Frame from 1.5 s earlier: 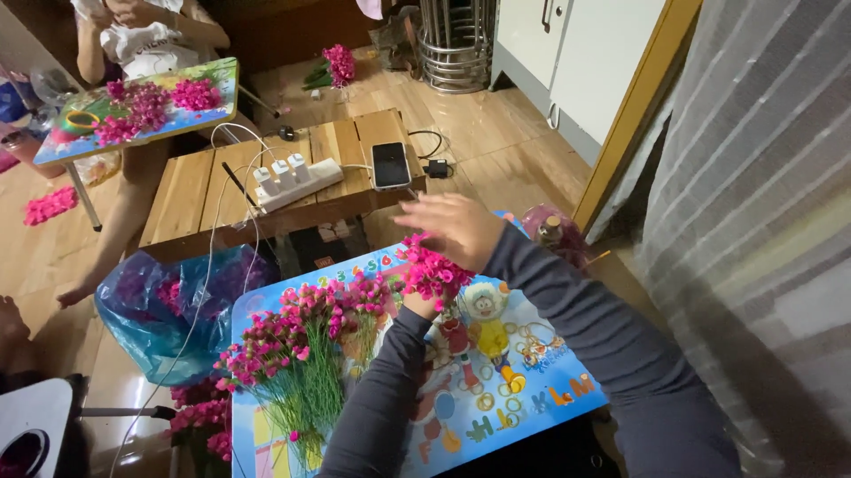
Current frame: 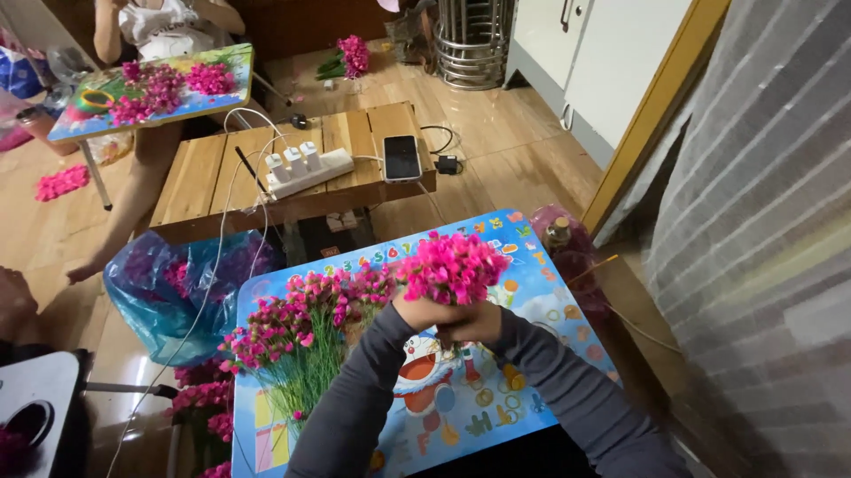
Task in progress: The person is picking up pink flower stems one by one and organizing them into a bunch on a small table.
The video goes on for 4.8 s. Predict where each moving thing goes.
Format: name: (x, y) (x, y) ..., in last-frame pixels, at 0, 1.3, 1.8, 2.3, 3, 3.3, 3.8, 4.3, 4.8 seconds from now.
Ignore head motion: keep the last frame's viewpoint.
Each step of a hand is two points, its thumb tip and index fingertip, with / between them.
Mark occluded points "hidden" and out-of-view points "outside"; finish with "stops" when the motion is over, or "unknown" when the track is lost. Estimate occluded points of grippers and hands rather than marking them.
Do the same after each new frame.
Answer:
bunch of pink flowers: (449, 281) (436, 280) (438, 282) (437, 281) (433, 283) (434, 284) (437, 284) (436, 288) (437, 307)
left hand: (473, 316)/(471, 279) (420, 293)/(428, 290) (427, 298)/(434, 289) (428, 292)/(429, 289) (428, 291)/(428, 290) (431, 290)/(427, 291) (421, 290)/(422, 290) (432, 301)/(433, 303) (463, 339)/(451, 286)
right hand: (445, 337)/(434, 325) (426, 318)/(436, 326) (429, 313)/(431, 317) (429, 322)/(436, 328) (426, 328)/(429, 331) (426, 329)/(434, 338) (425, 325)/(434, 335) (426, 331)/(437, 342) (420, 336)/(435, 335)

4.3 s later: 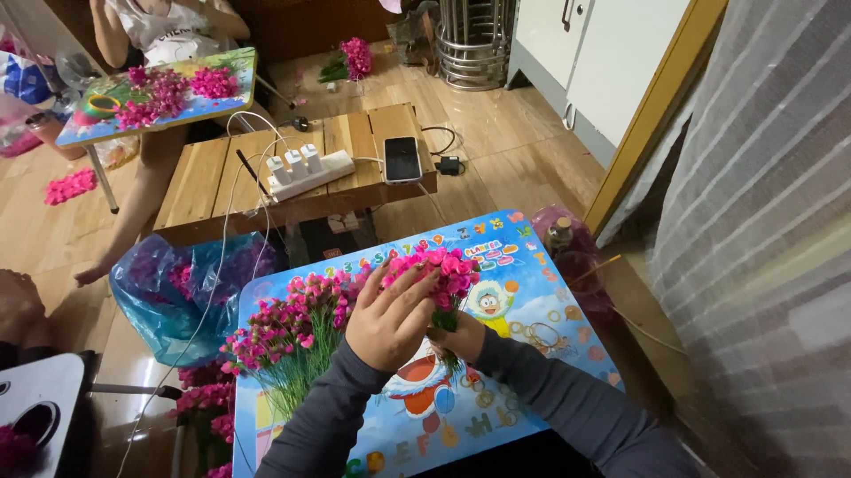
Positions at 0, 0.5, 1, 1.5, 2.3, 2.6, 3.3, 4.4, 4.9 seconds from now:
bunch of pink flowers: (436, 287) (438, 306) (422, 291) (423, 281) (422, 279) (422, 279) (423, 280) (430, 303) (431, 303)
left hand: (432, 299)/(432, 301) (463, 337)/(450, 285) (462, 307)/(462, 301) (436, 301)/(460, 279) (436, 286)/(447, 266) (435, 291)/(444, 276) (441, 288)/(436, 301) (424, 312)/(437, 298) (427, 293)/(431, 294)
right hand: (427, 330)/(439, 341) (422, 335)/(437, 334) (431, 303)/(425, 298) (434, 312)/(433, 298) (432, 313)/(440, 304) (431, 315)/(439, 301) (430, 308)/(436, 299) (434, 319)/(435, 306) (439, 318)/(439, 304)

